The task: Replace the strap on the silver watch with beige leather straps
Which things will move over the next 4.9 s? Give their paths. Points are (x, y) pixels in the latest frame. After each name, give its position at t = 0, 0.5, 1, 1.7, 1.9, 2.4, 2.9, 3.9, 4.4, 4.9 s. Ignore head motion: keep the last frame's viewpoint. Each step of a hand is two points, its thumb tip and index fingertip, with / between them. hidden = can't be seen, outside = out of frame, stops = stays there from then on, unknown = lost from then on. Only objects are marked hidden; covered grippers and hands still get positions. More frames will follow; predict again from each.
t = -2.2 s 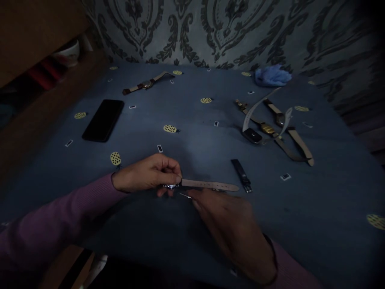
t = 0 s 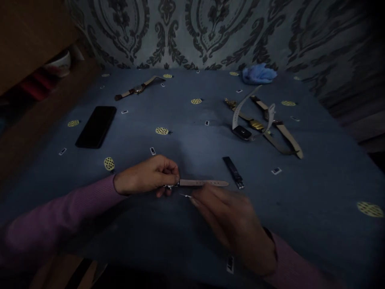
watch strap with beige underside: (203, 183) (187, 185) stops
thin metal spring bar tool: (188, 196) (185, 191) stops
left hand: (180, 181)/(176, 188) (181, 183)/(176, 189) (181, 182)/(175, 189) (181, 183)/(175, 188) (181, 183)/(176, 188) (181, 183)/(175, 189) (179, 183)/(175, 190) (183, 177)/(179, 185) (182, 173)/(184, 178) (184, 178)/(185, 180)
right hand: (196, 196)/(192, 208) (190, 189)/(184, 201) (192, 187)/(192, 205) (190, 185)/(187, 200) (191, 186)/(190, 203) (190, 185)/(187, 200) (187, 190)/(182, 198) (187, 191)/(186, 202) (197, 193)/(186, 202) (197, 193)/(187, 201)

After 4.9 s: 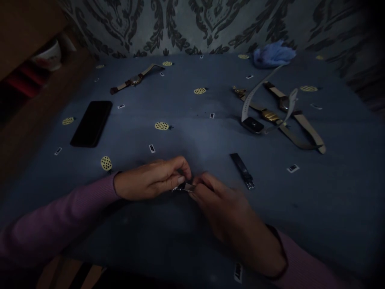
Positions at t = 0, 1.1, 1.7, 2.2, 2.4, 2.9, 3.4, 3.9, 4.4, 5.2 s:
silver watch case: (177, 186) (167, 173) (174, 178) (174, 179) (174, 180) (174, 173) (176, 174) (177, 180) stops
watch strap with beige underside: (189, 187) (195, 177) (196, 179) (195, 180) (193, 182) (190, 183) (186, 185) (186, 185) (186, 188) (185, 188)
thin metal spring bar tool: (188, 191) (197, 181) (198, 183) (198, 185) (196, 186) (194, 187) (189, 190) (188, 189) (188, 193) (187, 192)
left hand: (186, 179)/(187, 182) (173, 171)/(178, 174) (192, 185)/(184, 187) (186, 194)/(190, 179) (181, 191)/(181, 180) (182, 173)/(180, 187) (184, 170)/(175, 188) (182, 177)/(175, 192) (181, 177)/(177, 188) (182, 177)/(177, 191)
right hand: (201, 194)/(190, 203) (202, 181)/(202, 197) (199, 181)/(215, 205) (197, 181)/(213, 205) (195, 184)/(206, 204) (194, 186)/(211, 206) (190, 188)/(200, 208) (189, 188)/(197, 207) stops

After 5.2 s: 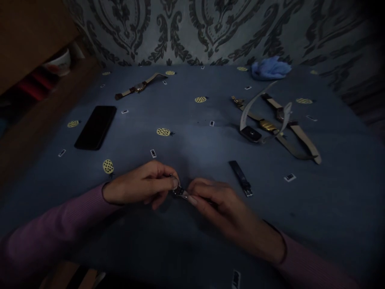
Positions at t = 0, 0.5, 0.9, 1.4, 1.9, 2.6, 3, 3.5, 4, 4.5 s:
silver watch case: (175, 185) (174, 182) (174, 184) (175, 189) (175, 192) (174, 197) (175, 202) (174, 202) stops
watch strap with beige underside: (184, 193) (184, 192) (184, 193) (184, 197) (183, 197) (183, 201) stops
thin metal spring bar tool: (186, 197) (186, 196) (186, 197) (185, 200) (184, 200) (184, 205) (184, 206) stops
left hand: (181, 182)/(176, 197) (182, 181)/(177, 196) (182, 184)/(175, 196) (182, 190)/(176, 203) (181, 194)/(178, 206) (181, 200)/(174, 210) (183, 201)/(173, 215) (182, 198)/(175, 219) (180, 200)/(177, 215) (176, 200)/(176, 215)
right hand: (188, 196)/(194, 215) (189, 195)/(191, 211) (189, 195)/(192, 213) (186, 198)/(196, 219) (186, 199)/(196, 218) (185, 200)/(193, 220) (185, 203)/(196, 223) (186, 205)/(195, 226) (186, 205)/(192, 224) (185, 206)/(192, 225)

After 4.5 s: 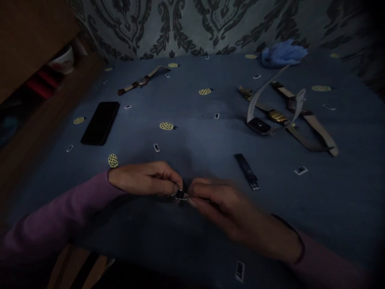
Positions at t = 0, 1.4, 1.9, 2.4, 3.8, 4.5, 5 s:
watch strap with beige underside: (185, 196) (185, 196) (185, 195) (186, 190) (185, 187) (184, 187) (183, 191)
left hand: (180, 192)/(180, 207) (183, 194)/(174, 207) (183, 195)/(171, 202) (181, 189)/(174, 199) (180, 185)/(175, 197) (182, 186)/(175, 199) (182, 190)/(174, 205)
right hand: (189, 198)/(196, 216) (187, 198)/(197, 216) (188, 196)/(197, 214) (191, 196)/(193, 212) (189, 193)/(181, 204) (188, 193)/(181, 201) (188, 194)/(186, 206)

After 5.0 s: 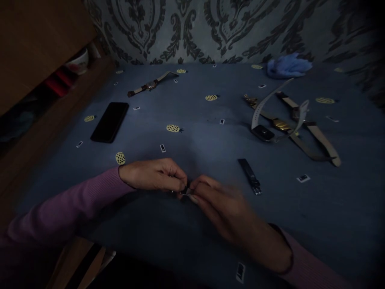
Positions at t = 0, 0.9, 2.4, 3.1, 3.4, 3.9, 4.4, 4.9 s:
silver watch case: (180, 191) (178, 188) (178, 185) (180, 180) (179, 181) (180, 181) (180, 180) (183, 180)
watch strap with beige underside: (188, 190) (189, 193) (192, 197) (193, 190) (192, 191) (193, 189) (193, 190) (196, 188)
thin metal spring bar tool: (188, 195) (187, 198) (200, 185) (203, 182) (204, 183) (204, 182) (202, 180) (207, 180)
left hand: (187, 190)/(179, 203) (183, 195)/(178, 204) (188, 192)/(181, 192) (189, 188)/(182, 184) (188, 189)/(182, 185) stops
right hand: (193, 193)/(191, 205) (192, 195)/(190, 208) (191, 194)/(192, 201) (192, 188)/(193, 196) (190, 189)/(193, 197) (191, 188)/(187, 190) (194, 189)/(182, 183) (196, 186)/(185, 181)

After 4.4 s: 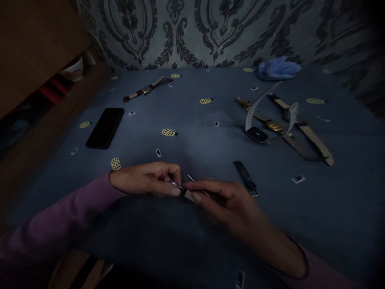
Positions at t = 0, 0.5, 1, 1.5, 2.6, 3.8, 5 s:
thin metal spring bar tool: (198, 185) (202, 184) (202, 184) (201, 185) (201, 185) (205, 192) (208, 194)
right hand: (190, 194)/(178, 188) (191, 191)/(181, 186) (192, 191)/(180, 186) (192, 193)/(181, 187) (192, 191)/(181, 194) (186, 192)/(183, 196) (185, 194)/(187, 199)

